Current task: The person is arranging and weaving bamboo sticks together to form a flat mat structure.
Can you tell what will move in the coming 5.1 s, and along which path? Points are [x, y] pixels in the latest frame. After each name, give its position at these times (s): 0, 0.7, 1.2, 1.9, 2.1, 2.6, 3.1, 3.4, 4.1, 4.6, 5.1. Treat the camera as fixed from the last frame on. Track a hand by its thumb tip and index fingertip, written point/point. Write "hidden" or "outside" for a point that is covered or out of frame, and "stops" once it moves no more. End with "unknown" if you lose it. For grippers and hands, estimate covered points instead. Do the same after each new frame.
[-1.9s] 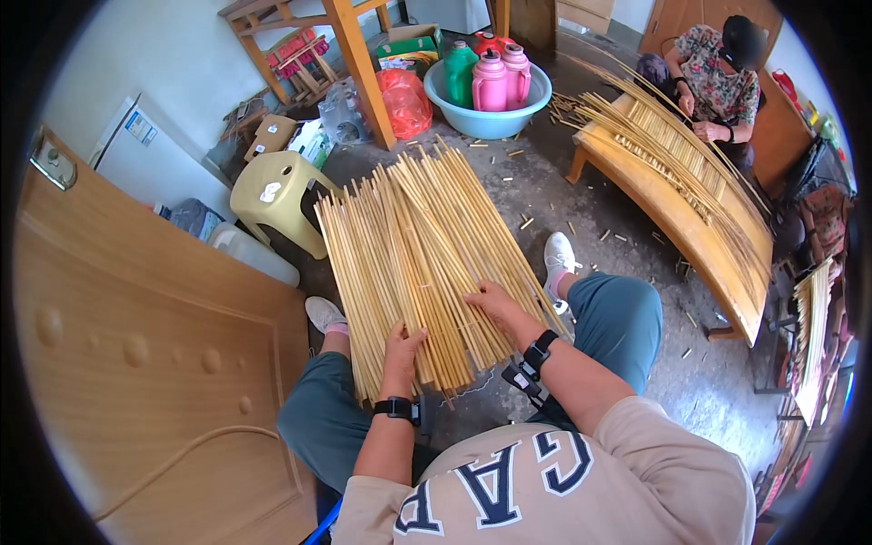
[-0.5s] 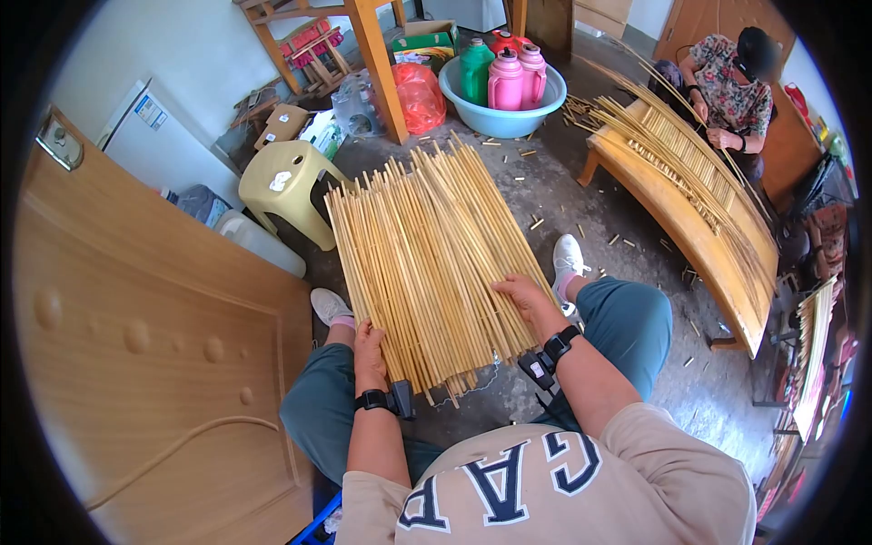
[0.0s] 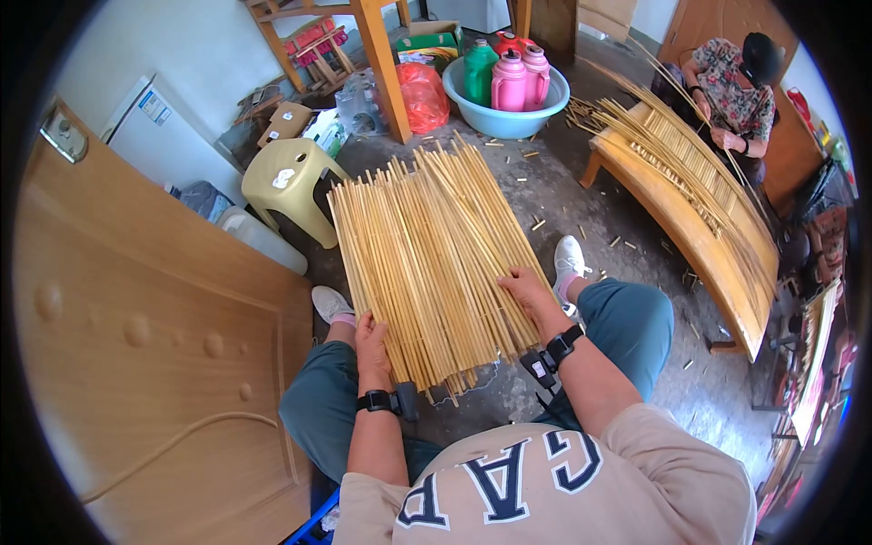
layer of bamboo sticks: [433, 270] [425, 274] [429, 267] [430, 271] [432, 270] [415, 260] [411, 259] [428, 260] [434, 271] stops
left hand: [382, 320]/[376, 306] [470, 345]/[459, 331] [487, 330]/[500, 335] [427, 327]/[395, 299] [454, 321]/[431, 285] [452, 324]/[432, 287] [449, 325]/[429, 284] [403, 319]/[380, 286] [389, 366]/[345, 343] [436, 374]/[415, 335] [421, 363]/[401, 333]
right hand: [495, 276]/[494, 276] [471, 205]/[466, 188] [447, 245]/[443, 216] [444, 254]/[445, 223] [421, 228]/[424, 204] unknown

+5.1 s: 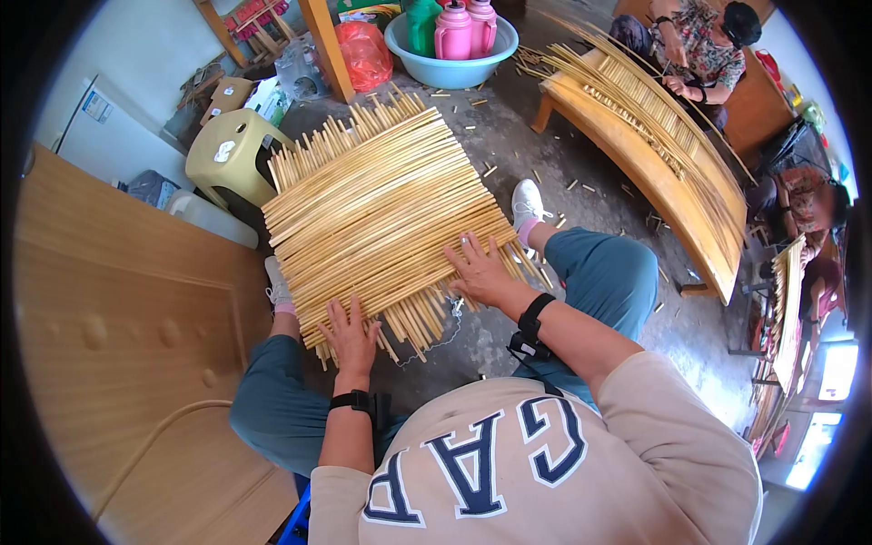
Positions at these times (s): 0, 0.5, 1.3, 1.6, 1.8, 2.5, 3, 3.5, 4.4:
left hand: [376, 323]/[352, 293] [363, 320]/[351, 297] [338, 261]/[316, 239] [331, 231]/[308, 215] [333, 228]/[310, 209] [358, 195]/[342, 173] [348, 193]/[327, 176] unknown
right hand: [453, 281]/[448, 243] [468, 264]/[451, 242] [433, 266]/[428, 232] [424, 277]/[419, 242] [423, 277]/[418, 241] unknown

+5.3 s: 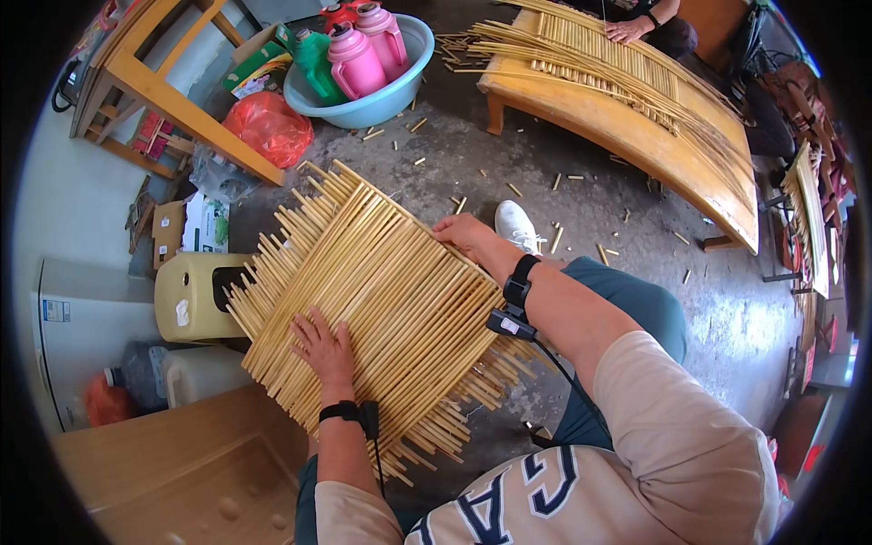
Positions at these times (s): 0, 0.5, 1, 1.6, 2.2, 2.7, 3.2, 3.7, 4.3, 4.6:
layer of bamboo sticks: hidden hidden hidden hidden [377, 308] [371, 315] [369, 319] [370, 323] [367, 330] [368, 334]
right hand: [431, 233]/[431, 232] [433, 232]/[432, 230] [434, 232]/[430, 231] [430, 224]/[431, 229] [428, 238]/[430, 233] [428, 238]/[431, 234] [427, 235]/[430, 232] [435, 237]/[432, 240] [451, 266]/[455, 268] [448, 263]/[456, 262]

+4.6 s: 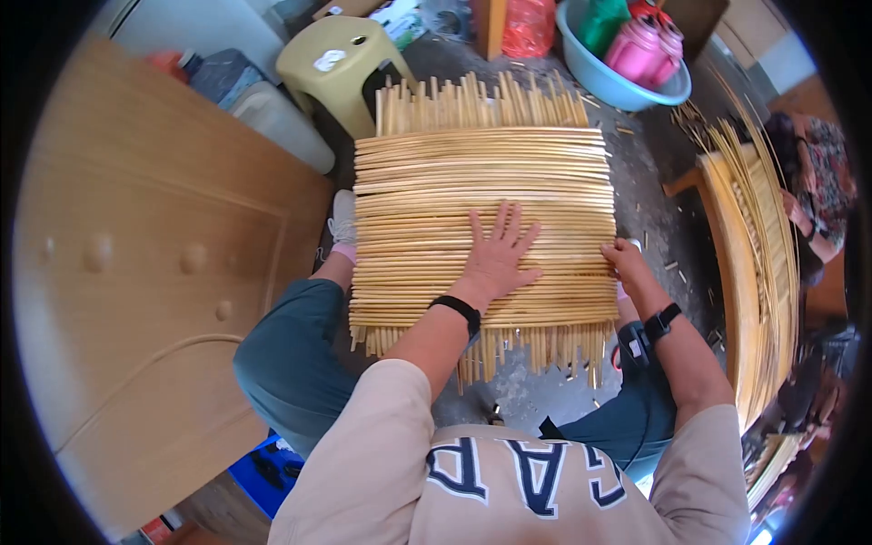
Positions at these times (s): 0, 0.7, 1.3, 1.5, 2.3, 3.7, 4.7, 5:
layer of bamboo sticks: [484, 228] [448, 217] [431, 221] [426, 222] [419, 227] [436, 221] stops
right hand: [600, 241]/[602, 246] [405, 250]/[404, 203] unknown

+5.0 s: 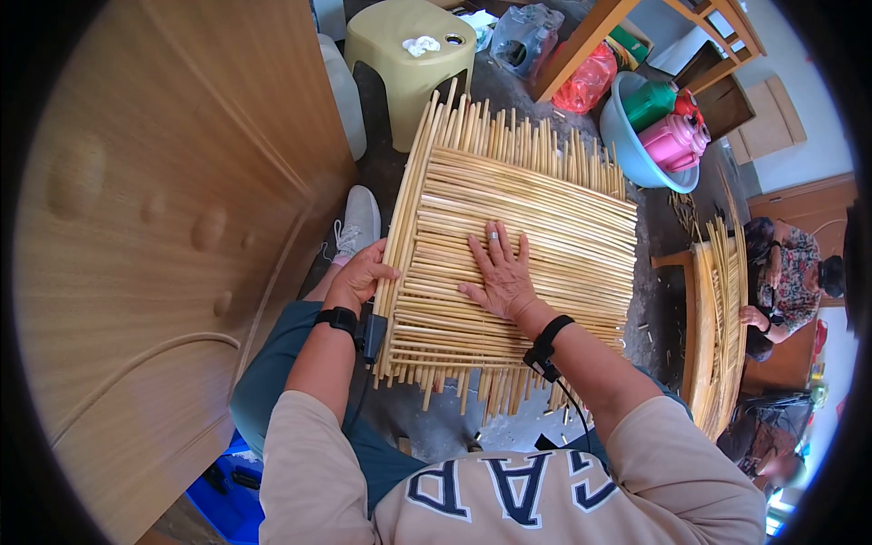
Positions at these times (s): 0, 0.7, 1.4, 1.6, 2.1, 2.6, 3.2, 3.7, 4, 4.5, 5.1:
layer of bamboo sticks: [514, 262] [514, 261] [514, 261] [512, 261] [506, 262] [545, 266] [534, 263] [544, 266] [543, 266] [555, 273] [569, 277]
small bundle of bamboo sticks: [405, 229] [406, 227] [405, 229] [404, 227] [396, 230] [409, 229] [418, 221] [410, 222] [413, 211] [430, 216] [453, 212]
left hand: [399, 272]/[407, 241] [399, 272]/[409, 241] [400, 274]/[407, 237] [398, 280]/[407, 236] [399, 276]/[405, 239] [412, 277]/[415, 244] [414, 275]/[415, 248] [416, 278]/[414, 251] [413, 275]/[410, 247] [428, 280]/[427, 245] [448, 277]/[446, 244]
right hand: [461, 282]/[476, 234] [462, 281]/[475, 233] [461, 281]/[475, 233] [461, 282]/[475, 232] [461, 281]/[474, 233] [470, 284]/[484, 233] [521, 272]/[545, 231] [634, 307]/[615, 311] [624, 303]/[607, 307] [626, 308]/[620, 308] [634, 311]/[633, 311]

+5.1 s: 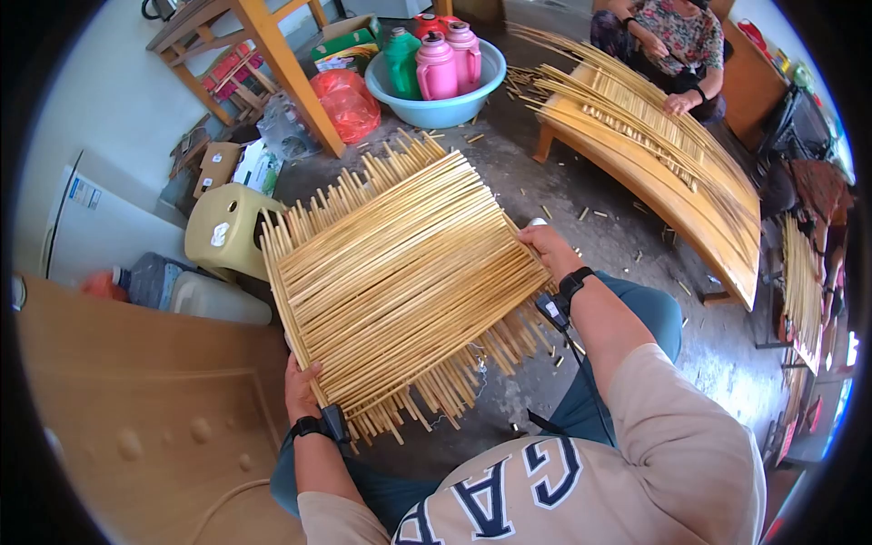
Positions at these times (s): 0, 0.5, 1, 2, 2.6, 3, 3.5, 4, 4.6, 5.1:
layer of bamboo sticks: [405, 279] [400, 280] [392, 288] [389, 291] [394, 284] [396, 279] [399, 281] [385, 285] stops
small bundle of bamboo sticks: [287, 324] [288, 326] [291, 334] [299, 346] [301, 342] hidden hidden hidden hidden hidden
single bamboo stick: [515, 229] [496, 218] hidden hidden hidden hidden hidden hidden hidden hidden
left hand: [317, 361]/[307, 341] [319, 364]/[308, 345] [322, 365]/[310, 347] [312, 364]/[311, 353] [313, 363]/[305, 350] [306, 359]/[297, 349] [261, 333]/[271, 327] [260, 305]/[280, 299] [254, 314]/[265, 312] [237, 315]/[251, 315]
right hand: [513, 231]/[513, 231] [501, 228]/[501, 231] [462, 232]/[468, 203] [384, 333]/[373, 297] [388, 320]/[379, 280] [478, 199]/[498, 178] [454, 180]/[467, 167] [438, 171]/[451, 165] [467, 157]/[473, 161] [458, 143]/[463, 147]

